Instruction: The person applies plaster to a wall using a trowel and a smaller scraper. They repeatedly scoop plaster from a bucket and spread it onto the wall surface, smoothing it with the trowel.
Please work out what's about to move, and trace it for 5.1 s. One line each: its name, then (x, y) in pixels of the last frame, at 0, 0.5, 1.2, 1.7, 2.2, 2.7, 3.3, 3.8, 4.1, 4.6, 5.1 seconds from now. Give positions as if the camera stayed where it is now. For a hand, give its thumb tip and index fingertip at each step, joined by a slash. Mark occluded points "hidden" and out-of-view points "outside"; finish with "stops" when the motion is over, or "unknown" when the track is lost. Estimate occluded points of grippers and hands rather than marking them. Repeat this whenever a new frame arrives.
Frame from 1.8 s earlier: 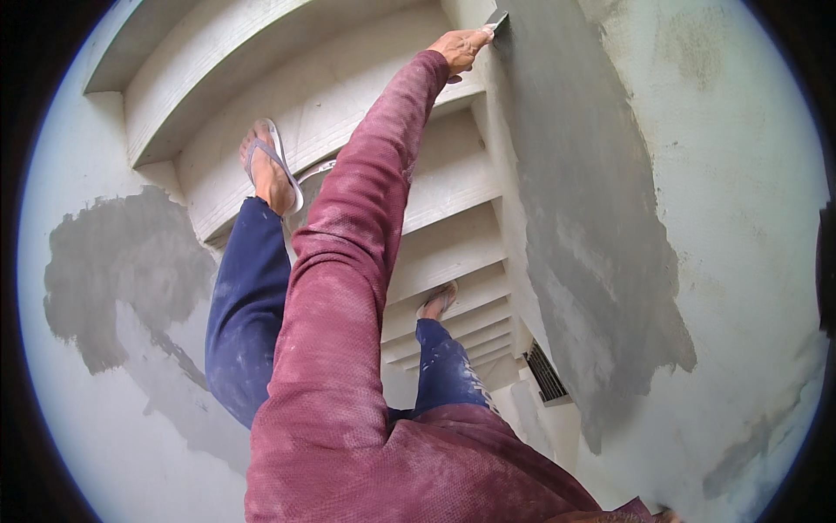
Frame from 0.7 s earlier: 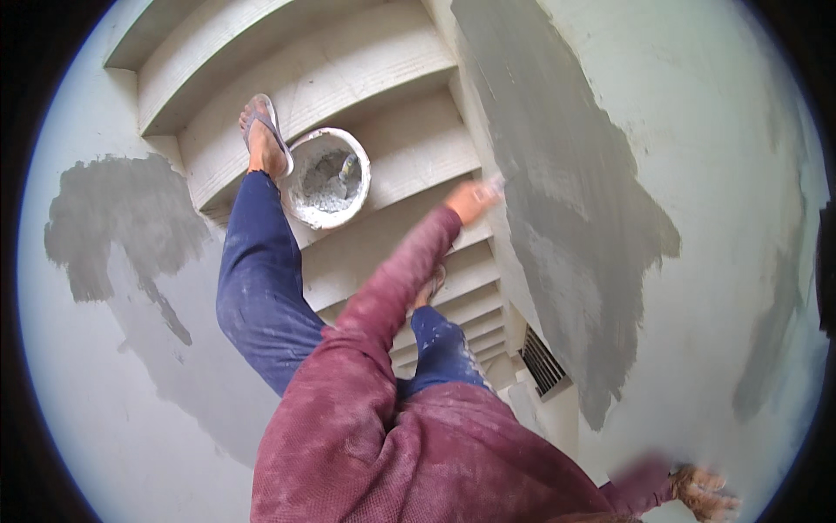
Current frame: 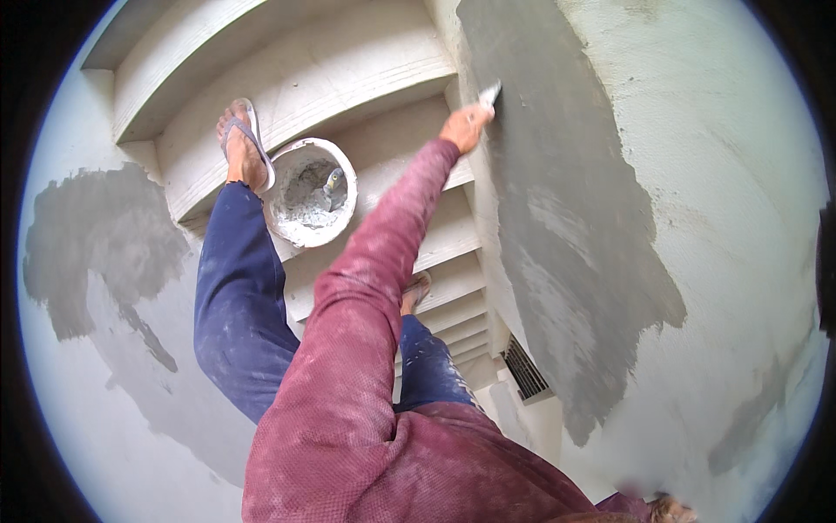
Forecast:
blue flat plastering trowel: (491, 94) (469, 139) (517, 83) (512, 217) outside (522, 163) outside (496, 42) (540, 169) (454, 84) (492, 59)
left hand: (490, 114)/(487, 113) (474, 151)/(474, 143) (521, 105)/(511, 101) (506, 232)/(507, 218) outside (520, 186)/(515, 178) outside (490, 66)/(484, 62) (537, 194)/(527, 187) (448, 98)/(442, 90) (485, 75)/(478, 78)

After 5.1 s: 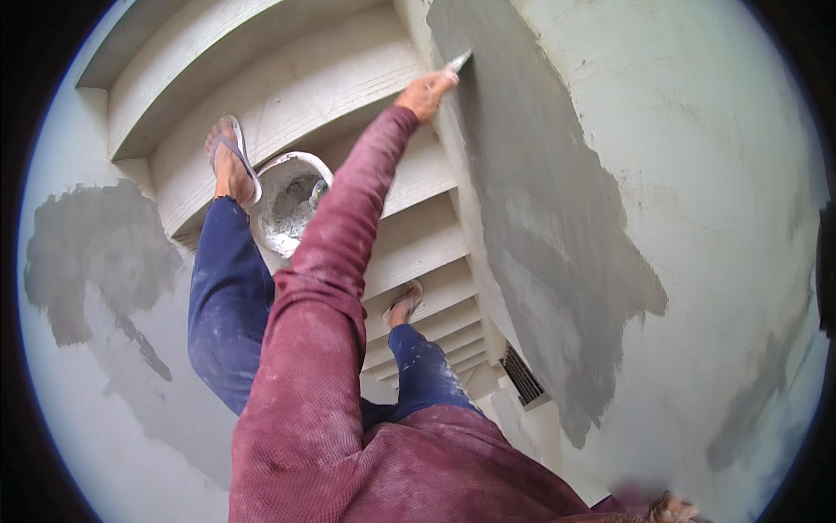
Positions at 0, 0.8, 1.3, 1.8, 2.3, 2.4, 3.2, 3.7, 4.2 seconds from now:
blue flat plastering trowel: (460, 63) (433, 48) (529, 215) (416, 33) (480, 128) (483, 153) (431, 144) (482, 156) (517, 279)
left hand: (453, 79)/(449, 84) (428, 71)/(430, 61) (518, 240)/(514, 224) (415, 49)/(410, 46) (475, 145)/(472, 145) (492, 175)/(487, 173) (437, 157)/(429, 153) (484, 172)/(481, 169) (509, 281)/(509, 271)

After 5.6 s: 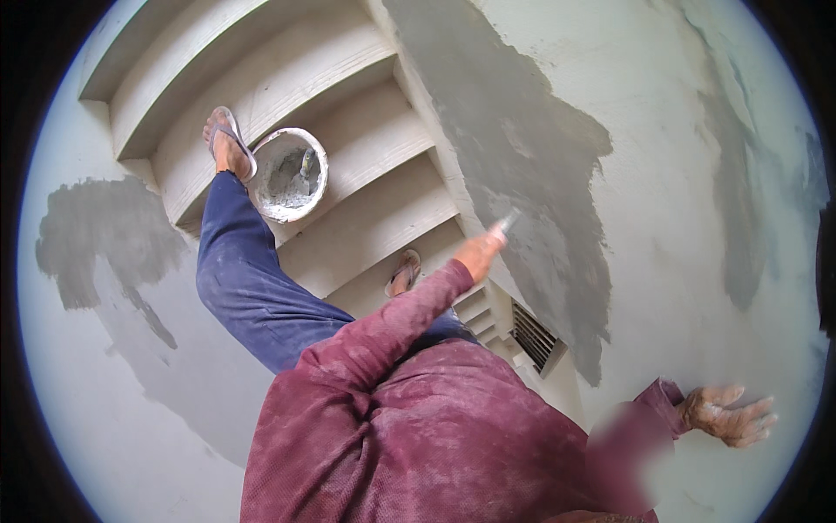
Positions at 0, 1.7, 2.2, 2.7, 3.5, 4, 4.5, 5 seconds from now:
blue flat plastering trowel: (506, 222) (536, 241) (381, 5) (406, 34) (485, 152) (476, 196) outside (440, 67)
left hand: (500, 237)/(500, 220) (519, 242)/(517, 228) (375, 16)/(374, 11) (406, 44)/(406, 49) (489, 171)/(484, 156) (472, 207)/(471, 195) outside/(383, 5) (443, 86)/(440, 77)

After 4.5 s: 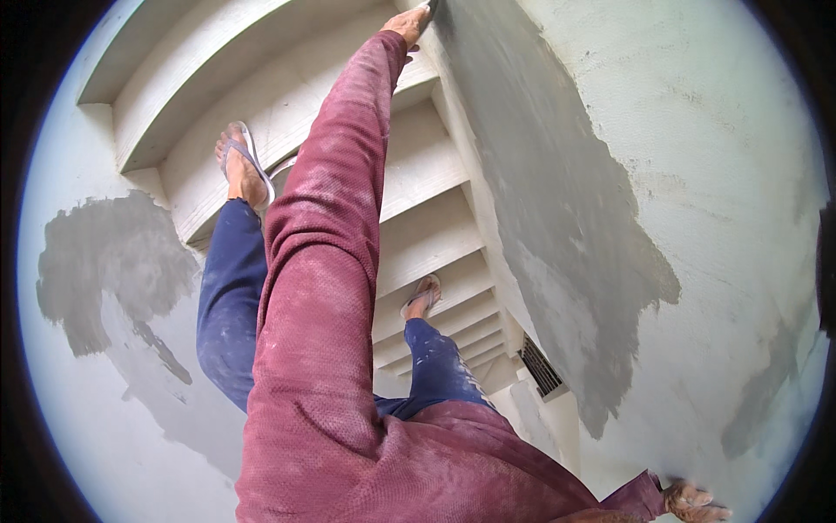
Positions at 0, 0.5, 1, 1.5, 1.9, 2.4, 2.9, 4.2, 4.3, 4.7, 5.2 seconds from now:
blue flat plastering trowel: (430, 7) (489, 109) (567, 326) outside (497, 79) (566, 242) (522, 209) (554, 253) (547, 235) (566, 283) (540, 127)
left hand: (425, 8)/(424, 16) (490, 134)/(486, 119) (551, 328)/(552, 312) (417, 1)/outside (498, 93)/(492, 79) (563, 271)/(557, 244) (527, 243)/(518, 209) (555, 283)/(551, 251) (547, 262)/(542, 229) (551, 287)/(551, 261) (537, 155)/(530, 129)
right hand: (718, 490)/(730, 484) (719, 492)/(733, 489) (718, 487)/(734, 499) stops

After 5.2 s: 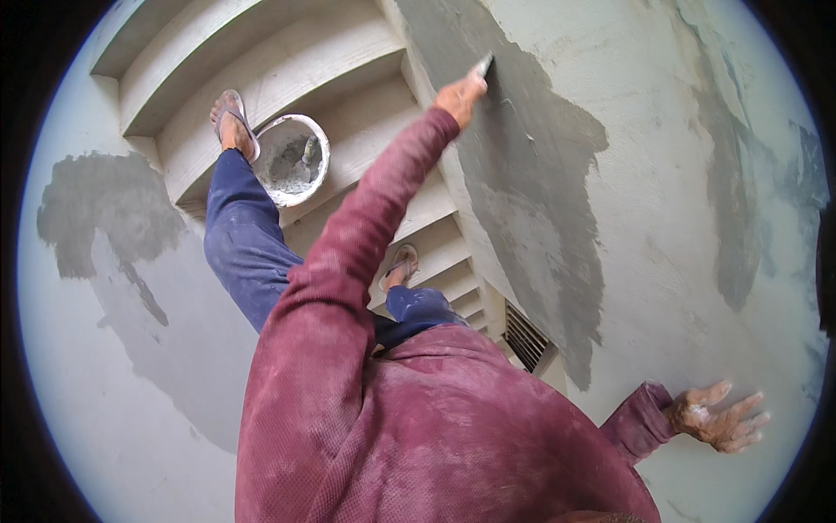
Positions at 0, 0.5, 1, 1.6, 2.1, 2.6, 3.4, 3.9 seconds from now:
blue flat plastering trowel: (483, 65) (533, 223) (478, 91) (409, 36) (454, 29) (541, 228) (466, 37) (553, 239)
left hand: (482, 84)/(477, 71) (525, 235)/(526, 218) (474, 105)/(473, 105) (405, 48)/(411, 48) (454, 50)/(453, 47) (523, 225)/(523, 214) (469, 50)/(461, 52) (547, 253)/(541, 238)

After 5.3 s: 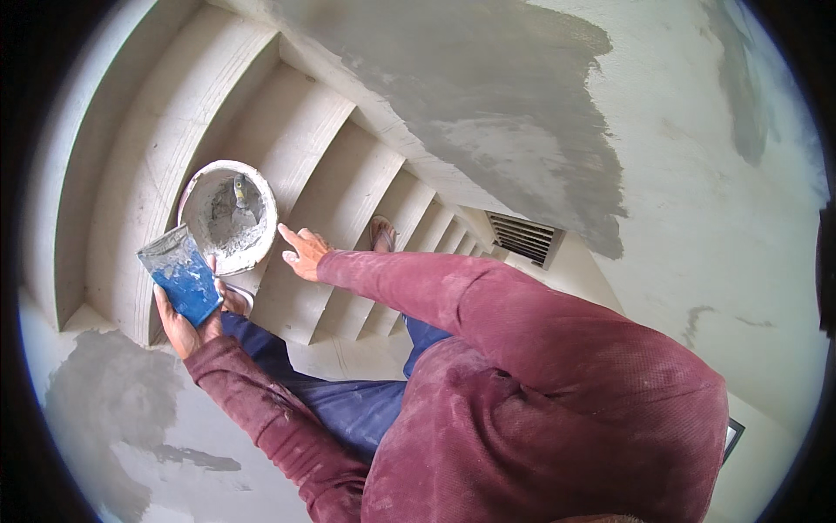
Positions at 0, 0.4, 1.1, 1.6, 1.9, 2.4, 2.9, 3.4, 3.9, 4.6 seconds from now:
blue flat plastering trowel: (182, 275) (167, 279) (161, 286) (175, 297) (189, 296) (175, 297) (176, 290) (205, 291) (186, 321) (232, 242)
scraper with black and yellow handle: (240, 199) (240, 199) (240, 199) (250, 180) (254, 181) (228, 223) (214, 239) (218, 234) (211, 206) (233, 213)
left hand: (154, 285)/(169, 260) (144, 293)/(158, 267) (139, 299)/(156, 269) (157, 312)/(171, 284) (170, 312)/(185, 286) (154, 314)/(167, 280) (152, 309)/(169, 272) (175, 305)/(197, 268) (172, 336)/(184, 310) (241, 263)/(239, 250)
right hand: (287, 254)/(285, 226) (256, 265)/(262, 233) (277, 234)/(276, 220) (243, 208)/(244, 202) (252, 211)/(255, 205) (271, 229)/(264, 213) (259, 232)/(235, 212) (264, 224)/(234, 208) (259, 210)/(232, 197) (274, 228)/(254, 204)

